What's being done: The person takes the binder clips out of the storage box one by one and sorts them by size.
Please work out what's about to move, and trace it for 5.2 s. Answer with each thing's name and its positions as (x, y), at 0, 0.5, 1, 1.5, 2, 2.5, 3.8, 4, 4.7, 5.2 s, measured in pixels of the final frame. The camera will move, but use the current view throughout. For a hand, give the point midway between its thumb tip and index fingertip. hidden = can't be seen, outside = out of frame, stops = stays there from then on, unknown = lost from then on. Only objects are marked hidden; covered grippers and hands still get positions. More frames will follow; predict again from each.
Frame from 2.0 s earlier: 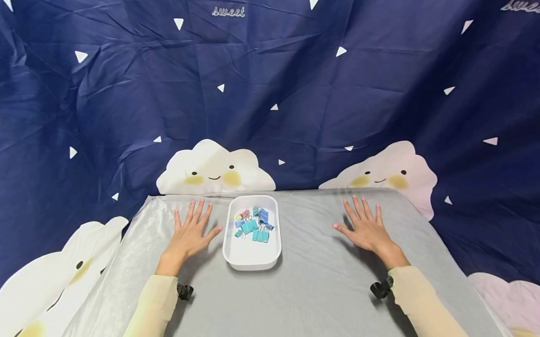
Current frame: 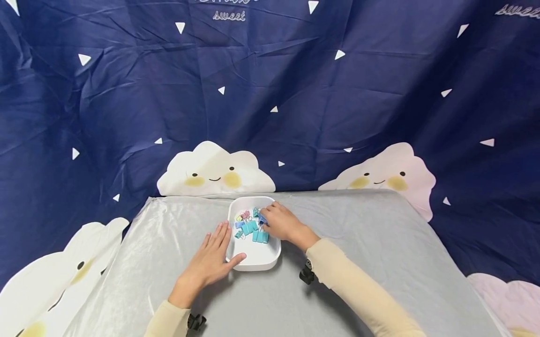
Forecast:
large teal binder clip: (261, 237) (261, 237) (256, 235) (258, 229) (258, 226) (266, 217) (303, 206) (304, 208) (303, 216) (303, 215)
right hand: (267, 219) (265, 228) (264, 232) (265, 228) (266, 222) (276, 213) (314, 202) (315, 204) (313, 212) (313, 212)

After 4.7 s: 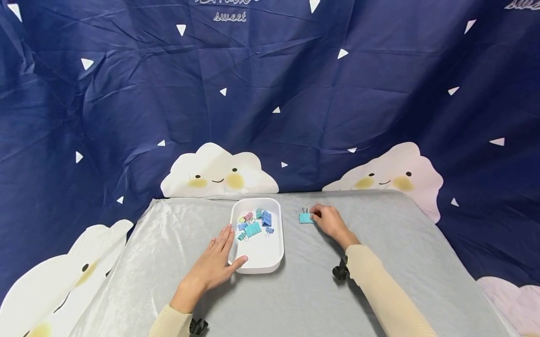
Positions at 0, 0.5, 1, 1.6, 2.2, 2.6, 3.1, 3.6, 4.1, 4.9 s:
large teal binder clip: (253, 229) (253, 229) (253, 229) (253, 229) (253, 229) (253, 229) (253, 229) (253, 229) (246, 229) (243, 236)
right hand: (317, 214) (317, 214) (316, 212) (316, 211) (312, 203) (294, 201) (269, 209) (256, 221) (256, 230) (255, 233)

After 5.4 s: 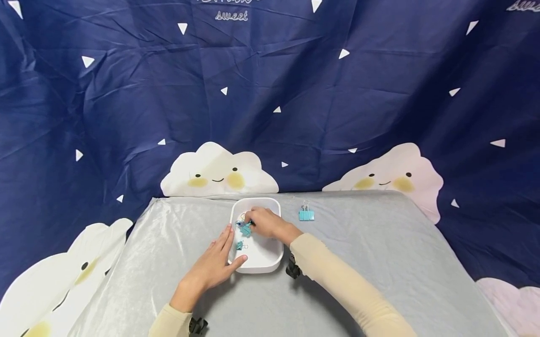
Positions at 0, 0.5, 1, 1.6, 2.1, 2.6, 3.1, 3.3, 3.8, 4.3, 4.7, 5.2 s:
large teal binder clip: (246, 229) (251, 226) (254, 223) (260, 217) (274, 211) (291, 206) (305, 203) (311, 204) (321, 207) (327, 209) (329, 212) (329, 214)
right hand: (254, 226) (258, 220) (261, 218) (270, 212) (285, 205) (302, 201) (317, 199) (323, 199) (334, 203) (340, 205) (342, 207) (342, 211)

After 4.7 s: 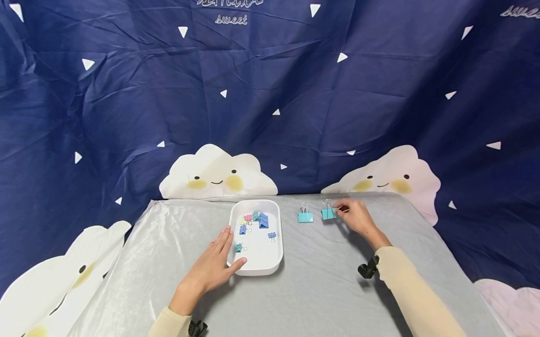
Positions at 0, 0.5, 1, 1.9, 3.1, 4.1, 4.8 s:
right hand: (341, 209) (340, 213) (339, 213) (341, 208) (308, 198) (264, 205) (264, 217)

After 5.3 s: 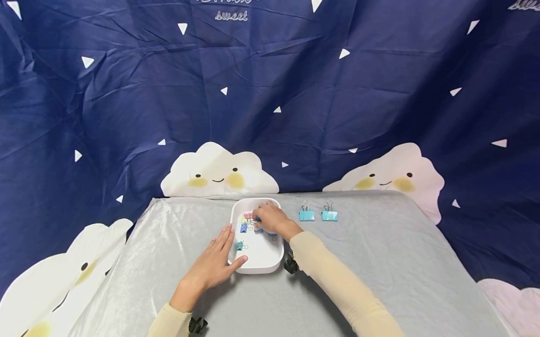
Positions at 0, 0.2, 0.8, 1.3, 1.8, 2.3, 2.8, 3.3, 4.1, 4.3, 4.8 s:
large blue binder clip: (259, 229) (256, 230) (246, 226) (247, 221) (250, 219) (254, 215) (258, 211) (271, 204) (301, 198) (309, 199) (325, 200)
right hand: (261, 224) (259, 224) (253, 221) (256, 215) (259, 213) (264, 210) (269, 206) (283, 199) (313, 195) (320, 195) (336, 197)

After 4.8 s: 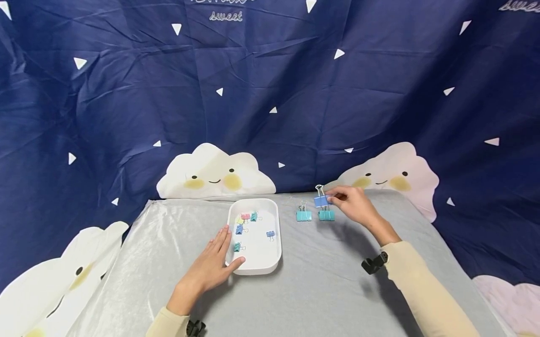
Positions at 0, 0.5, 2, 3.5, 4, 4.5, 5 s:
large blue binder clip: (321, 200) (337, 204) (349, 214) stops
right hand: (333, 196) (350, 200) (361, 209) (352, 199) (301, 196) (259, 207) (242, 217)

